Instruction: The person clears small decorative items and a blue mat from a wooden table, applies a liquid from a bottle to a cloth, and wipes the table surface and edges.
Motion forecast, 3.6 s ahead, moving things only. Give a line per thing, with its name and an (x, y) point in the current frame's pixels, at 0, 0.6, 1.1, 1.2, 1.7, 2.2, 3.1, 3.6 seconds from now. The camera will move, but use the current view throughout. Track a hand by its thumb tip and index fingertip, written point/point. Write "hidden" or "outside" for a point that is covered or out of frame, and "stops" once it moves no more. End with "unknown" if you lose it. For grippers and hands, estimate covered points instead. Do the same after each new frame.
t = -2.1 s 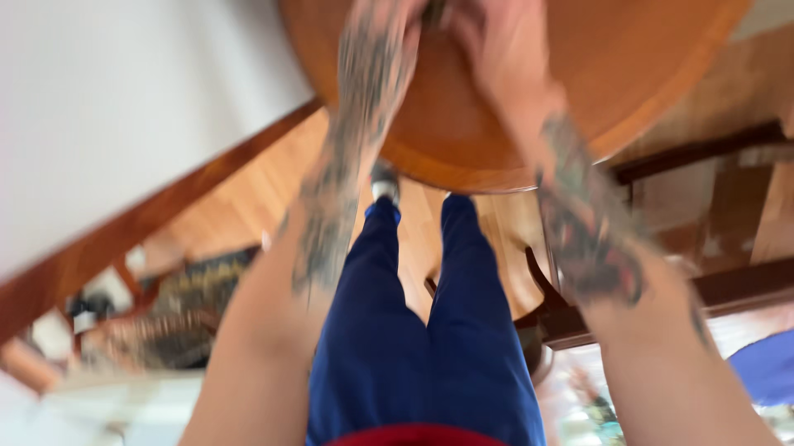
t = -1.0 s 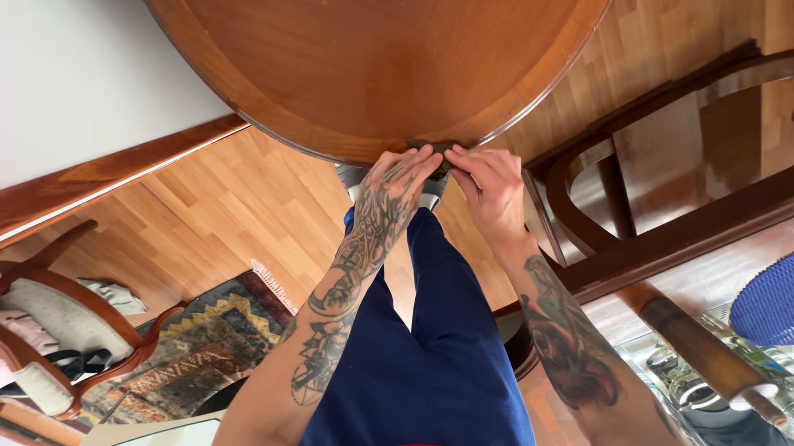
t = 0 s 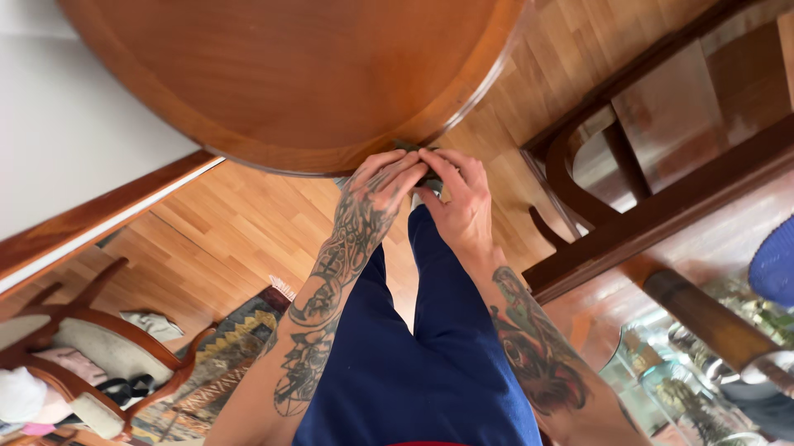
olive green cloth: (416, 151) (475, 84) (413, 139) (439, 94) (469, 148) outside outside outside
left hand: (404, 179)/(420, 161) (409, 156)/(416, 145) (419, 143)/(427, 134) (419, 136)/(428, 125) (432, 115)/(440, 106) (448, 67)/(458, 57) (435, 42)/(439, 21) outside
right hand: (426, 189)/(428, 155) (491, 116)/(501, 76) (415, 158)/(429, 130) (444, 113)/(459, 84) (476, 166)/(483, 136) outside outside outside

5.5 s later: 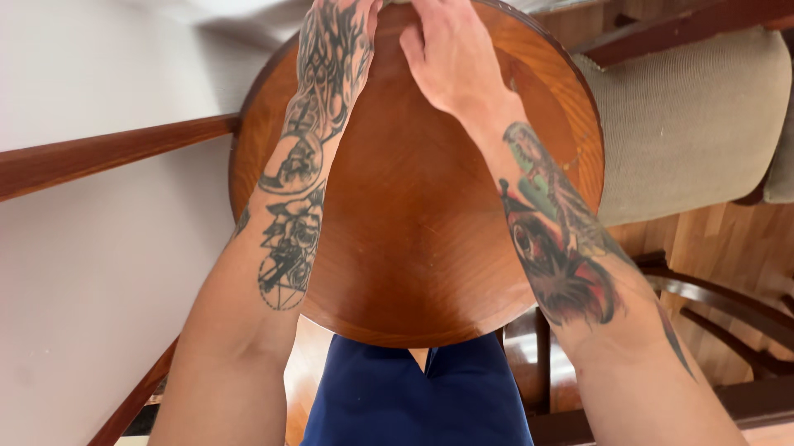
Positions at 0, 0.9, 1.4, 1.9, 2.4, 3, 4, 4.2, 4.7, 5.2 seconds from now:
olive green cloth: (395, 2) (310, 39) (262, 59) (246, 117) (234, 176) (253, 163) (343, 303) (387, 326) (332, 329) (475, 314)
left hand: (359, 13)/outside (302, 19)/outside (275, 107)/(263, 64) (245, 160)/(233, 123) (247, 202)/(231, 189) (266, 187)/(248, 169) (357, 299)/(344, 296) (403, 314)/(386, 314) (350, 321)/(339, 321) (499, 295)/(474, 282)

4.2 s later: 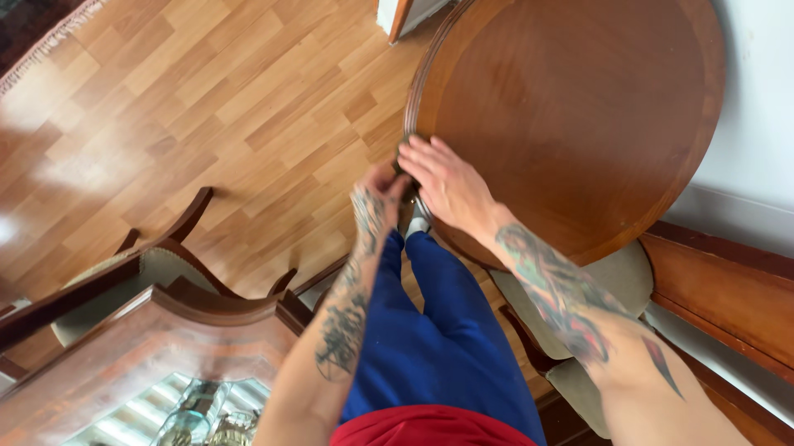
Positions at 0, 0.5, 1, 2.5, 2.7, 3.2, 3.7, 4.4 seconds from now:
olive green cloth: (404, 167) (371, 106) (471, 241) (522, 328) (539, 305) (540, 291) (617, 232) (563, 243)
left hand: (408, 177)/(393, 159) (372, 121)/(361, 106) (480, 250)/(468, 228) (515, 329)/(525, 317) (526, 308)/(537, 295) (532, 287)/(544, 274) (602, 228)/(617, 219) (544, 252)/(555, 238)
right hand: (426, 188)/(405, 161) (397, 123)/(366, 101) (488, 258)/(469, 237) (604, 313)/(600, 283) (604, 309)/(600, 281) (622, 287)/(630, 255) (611, 284)/(619, 256) (572, 296)/(572, 266)

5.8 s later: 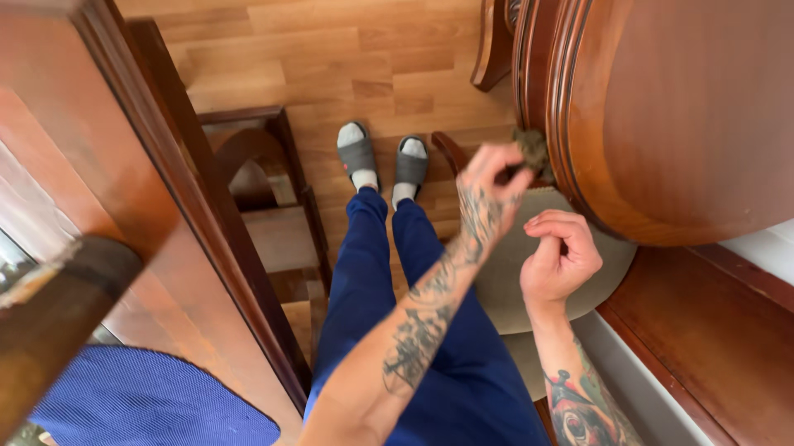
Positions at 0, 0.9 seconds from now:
olive green cloth: (530, 151) (512, 37)
left hand: (525, 166)/(519, 151) (498, 38)/(487, 26)
right hand: (550, 220)/(537, 227) (539, 196)/(524, 192)

